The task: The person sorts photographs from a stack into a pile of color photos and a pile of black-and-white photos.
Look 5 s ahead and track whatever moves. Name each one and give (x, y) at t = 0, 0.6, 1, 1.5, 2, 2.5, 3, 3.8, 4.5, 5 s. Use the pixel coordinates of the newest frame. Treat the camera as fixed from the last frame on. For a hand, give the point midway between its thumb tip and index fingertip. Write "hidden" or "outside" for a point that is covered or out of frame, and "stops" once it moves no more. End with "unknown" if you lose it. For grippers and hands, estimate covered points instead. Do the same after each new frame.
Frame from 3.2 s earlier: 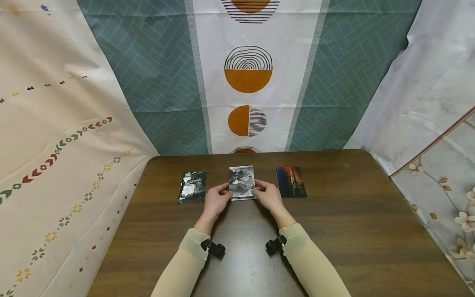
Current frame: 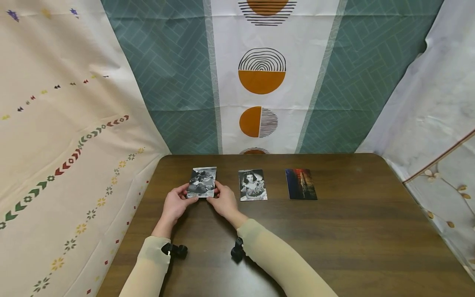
left hand: (191, 191) (191, 194) (191, 195) (191, 196) (191, 196) (191, 194) (194, 190) (229, 186) (240, 191) (241, 192)
right hand: (208, 189) (209, 192) (209, 193) (209, 194) (210, 194) (211, 195) (215, 194) (247, 184) (261, 188) (262, 188)

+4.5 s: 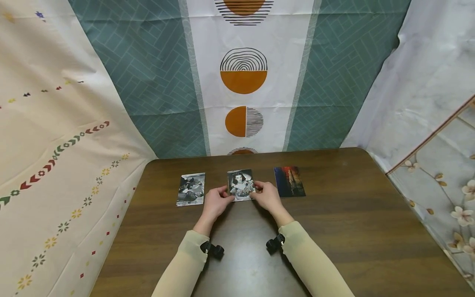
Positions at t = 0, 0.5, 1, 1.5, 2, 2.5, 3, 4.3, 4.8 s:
left hand: (229, 192) (230, 193) (230, 194) (230, 193) (229, 193) (230, 193) (229, 192) (227, 188) (218, 187)
right hand: (250, 188) (250, 188) (250, 188) (249, 187) (248, 188) (249, 186) (249, 185) (248, 182) (239, 184)

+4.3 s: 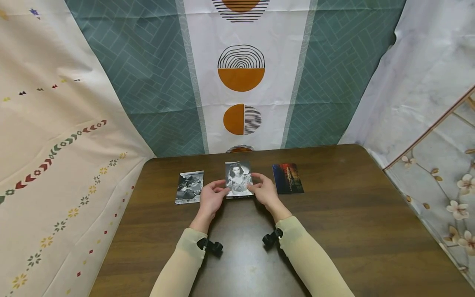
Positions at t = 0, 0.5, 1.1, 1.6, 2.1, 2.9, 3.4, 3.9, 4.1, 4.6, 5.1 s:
black-and-white portrait of a woman on a dark background: (239, 179) (230, 179) (209, 182) (196, 184) (189, 185) stops
left hand: (225, 185) (216, 185) (194, 189) (182, 191) (178, 194) (177, 198) (176, 199) (177, 198) (177, 196) (185, 187) (217, 185)
right hand: (247, 180) (238, 182) (216, 184) (202, 188) (196, 192) (196, 195) (196, 195) (197, 194) (199, 193) (226, 182) (245, 180)

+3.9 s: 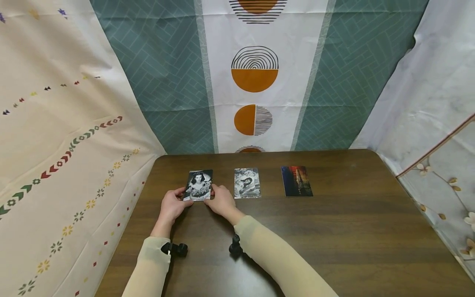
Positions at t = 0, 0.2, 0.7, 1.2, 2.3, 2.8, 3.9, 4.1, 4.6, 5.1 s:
light gray black-and-white photo of a dark-haired figure: (247, 182) (247, 182) (247, 182) (247, 182) (246, 183) (244, 182) (244, 182) (242, 181) (235, 181) (216, 182)
left hand: (186, 195) (186, 193) (195, 184) (226, 184) (235, 189) (234, 188) (232, 183) (229, 182) (223, 181) (204, 182)
right hand: (206, 193) (208, 192) (235, 182) (254, 181) (253, 184) (253, 185) (252, 185) (250, 186) (244, 185) (225, 188)

